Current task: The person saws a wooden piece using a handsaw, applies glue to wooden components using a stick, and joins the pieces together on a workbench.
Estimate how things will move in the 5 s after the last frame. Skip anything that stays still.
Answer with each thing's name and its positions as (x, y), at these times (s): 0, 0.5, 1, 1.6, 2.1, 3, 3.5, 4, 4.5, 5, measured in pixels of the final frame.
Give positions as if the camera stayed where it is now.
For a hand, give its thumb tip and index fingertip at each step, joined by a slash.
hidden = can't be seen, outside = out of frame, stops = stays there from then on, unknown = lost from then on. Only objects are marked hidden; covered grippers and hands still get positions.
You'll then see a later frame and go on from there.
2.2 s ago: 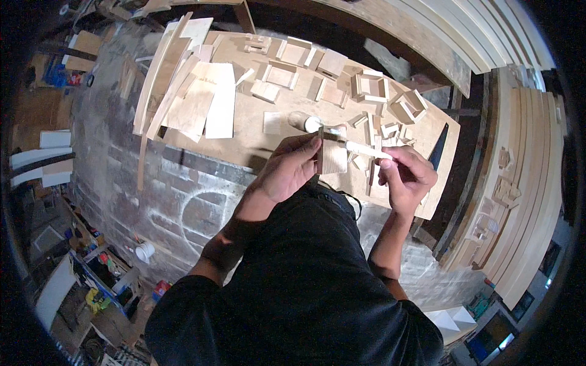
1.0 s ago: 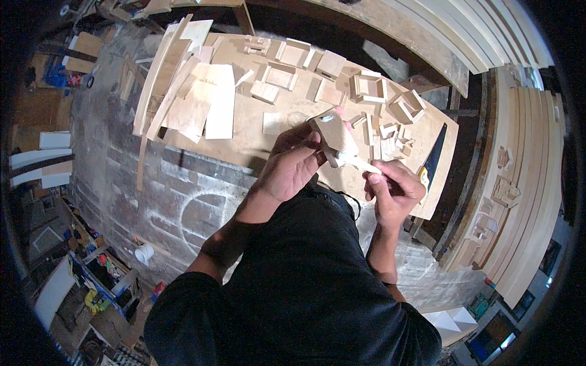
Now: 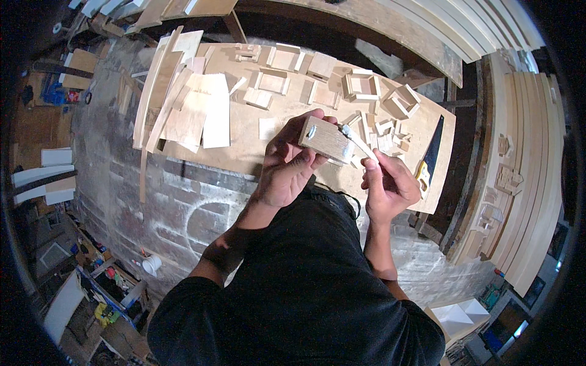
small rectangular wooden block: (327, 140) (327, 141) (329, 143) (327, 142) (328, 145) (328, 149) (322, 151) (315, 190) (312, 195) (323, 195)
thin wooden glue stick: (360, 144) (373, 152) (363, 171) (369, 168) (357, 172) (361, 167) (370, 157) (353, 170) (354, 172) (364, 164)
left hand: (311, 153)/(315, 108) (310, 147)/(317, 110) (310, 146)/(324, 110) (311, 145)/(322, 110) (311, 147)/(321, 113) (311, 154)/(321, 117) (301, 153)/(319, 125) (306, 171)/(324, 171) (303, 166)/(323, 184) (319, 169)/(338, 192)
right hand: (364, 164)/(374, 154) (377, 168)/(385, 159) (376, 179)/(383, 171) (375, 179)/(382, 172) (367, 183)/(373, 173) (371, 174)/(377, 167) (378, 170)/(383, 163) (370, 172)/(372, 160) (371, 172)/(370, 162) (382, 163)/(380, 154)

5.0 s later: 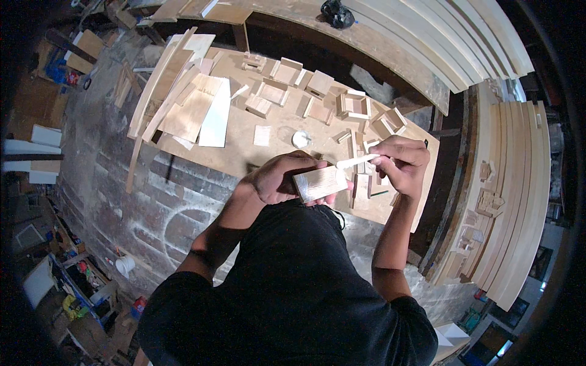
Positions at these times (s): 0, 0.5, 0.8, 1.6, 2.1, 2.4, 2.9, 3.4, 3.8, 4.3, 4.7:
small rectangular wooden block: (320, 183) (327, 181) (327, 174) (321, 168) (323, 172) (322, 160) (324, 136) (323, 137) (324, 135) (328, 137) (335, 145)
thin wooden glue stick: (357, 160) (360, 166) (369, 167) (350, 151) (340, 173) (340, 170) (359, 153) (355, 160) (353, 157) (353, 170) (356, 153)
left hand: (319, 158)/(334, 182) (324, 159)/(344, 180) (324, 151)/(340, 174) (316, 145)/(336, 158) (318, 148)/(334, 162) (312, 140)/(331, 148) (306, 134)/(318, 111) (306, 137)/(312, 106) (305, 137)/(311, 105) (315, 143)/(315, 109) (325, 156)/(326, 121)
right hand: (373, 160)/(372, 152) (374, 165)/(373, 155) (380, 163)/(378, 155) (365, 149)/(363, 142) (356, 169)/(355, 162) (359, 171)/(359, 163) (368, 167)/(373, 157) (363, 172)/(369, 163) (360, 171)/(366, 162) (358, 179)/(365, 170) (364, 163)/(371, 152)

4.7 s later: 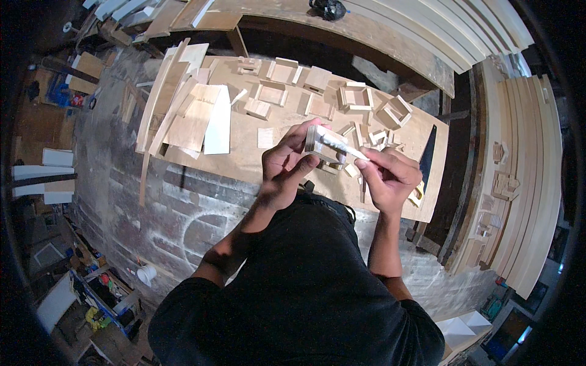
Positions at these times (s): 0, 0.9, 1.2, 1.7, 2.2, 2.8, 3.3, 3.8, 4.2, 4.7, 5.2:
small rectangular wooden block: (326, 145) (323, 140) (323, 138) (290, 140) (282, 158) (295, 162) (296, 161) (294, 168) (298, 172) (304, 170) (307, 170)
thin wooden glue stick: (349, 150) (343, 160) (337, 157) (336, 143) (310, 136) (318, 155) (318, 161) (315, 165) (316, 167) (322, 171) (331, 167)
left hand: (317, 157)/(314, 121) (315, 153)/(310, 115) (315, 150)/(310, 114) (285, 143)/(281, 122) (281, 150)/(283, 141) (280, 145)/(297, 144) (281, 146)/(299, 146) (281, 152)/(300, 154) (284, 157)/(301, 155) (290, 160)/(308, 150) (293, 163)/(312, 147)
right hand: (359, 160)/(364, 148) (354, 166)/(358, 153) (350, 162)/(354, 148) (346, 149)/(349, 146) (311, 142)/(315, 140) (330, 164)/(334, 157) (327, 171)/(332, 163) (330, 174)/(334, 167) (328, 177)/(332, 173) (336, 180)/(337, 181) (345, 179)/(343, 183)

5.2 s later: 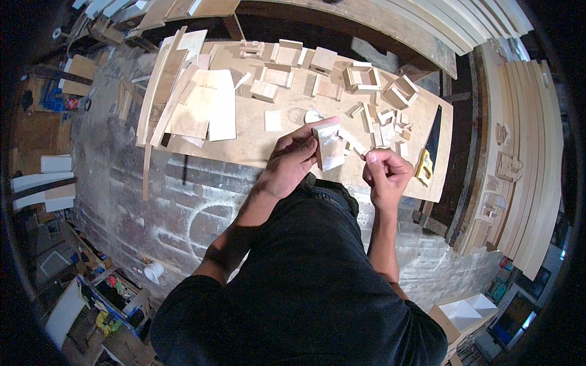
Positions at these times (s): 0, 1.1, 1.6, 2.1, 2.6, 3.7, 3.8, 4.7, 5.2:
small rectangular wooden block: (329, 146) (332, 141) (327, 136) (327, 140) (325, 140) (313, 137) (310, 137) (287, 141) (340, 137)
thin wooden glue stick: (353, 143) (351, 146) (345, 160) (361, 149) (358, 157) (339, 159) (331, 162) (320, 120) hidden
left hand: (316, 138)/(331, 123) (319, 141)/(329, 115) (310, 138)/(321, 112) (311, 142)/(320, 113) (309, 143)/(316, 113) (296, 136)/(306, 114) (295, 135)/(303, 113) (287, 139)/(287, 125) (340, 141)/(335, 109)
right hand: (367, 155)/(365, 159) (366, 152)/(364, 157) (364, 164)/(363, 167) (373, 157)/(371, 162) (369, 166)/(368, 163) (346, 170)/(350, 167) (339, 174)/(343, 170) (322, 125)/(328, 122) (346, 142)/(343, 134)

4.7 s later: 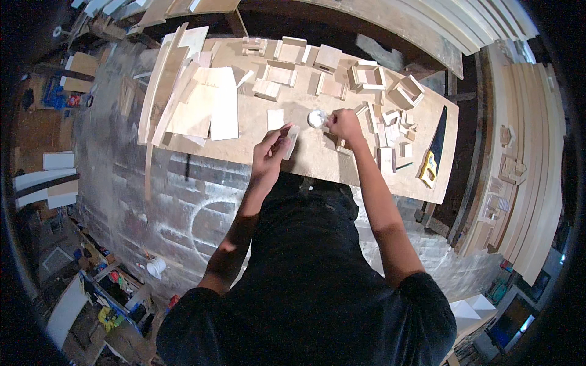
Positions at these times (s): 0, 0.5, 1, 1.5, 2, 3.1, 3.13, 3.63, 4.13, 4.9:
small rectangular wooden block: (289, 143) (343, 138) (350, 140) stops
left hand: (289, 141)/(290, 126) (344, 142)/(339, 109) (347, 138)/(348, 124) (335, 150)/(337, 132) (339, 151)/(342, 130) (340, 142)/(341, 134) stops
right hand: (325, 125)/(332, 121) (350, 144)/(347, 135) (360, 147)/(357, 139) (354, 151)/(357, 139) stops

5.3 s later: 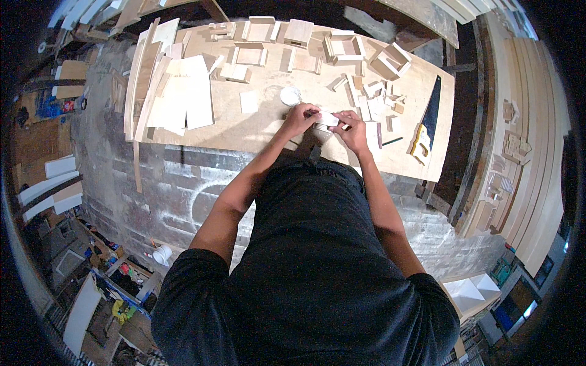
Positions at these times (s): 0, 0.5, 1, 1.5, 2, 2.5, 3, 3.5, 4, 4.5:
left hand: (321, 115)/(319, 111) (320, 116)/(318, 111) (320, 115)/(318, 110) (321, 116)/(318, 112) (321, 116)/(320, 110) (321, 115)/(318, 111) (322, 115)/(319, 112) (327, 130)/(333, 115) stops

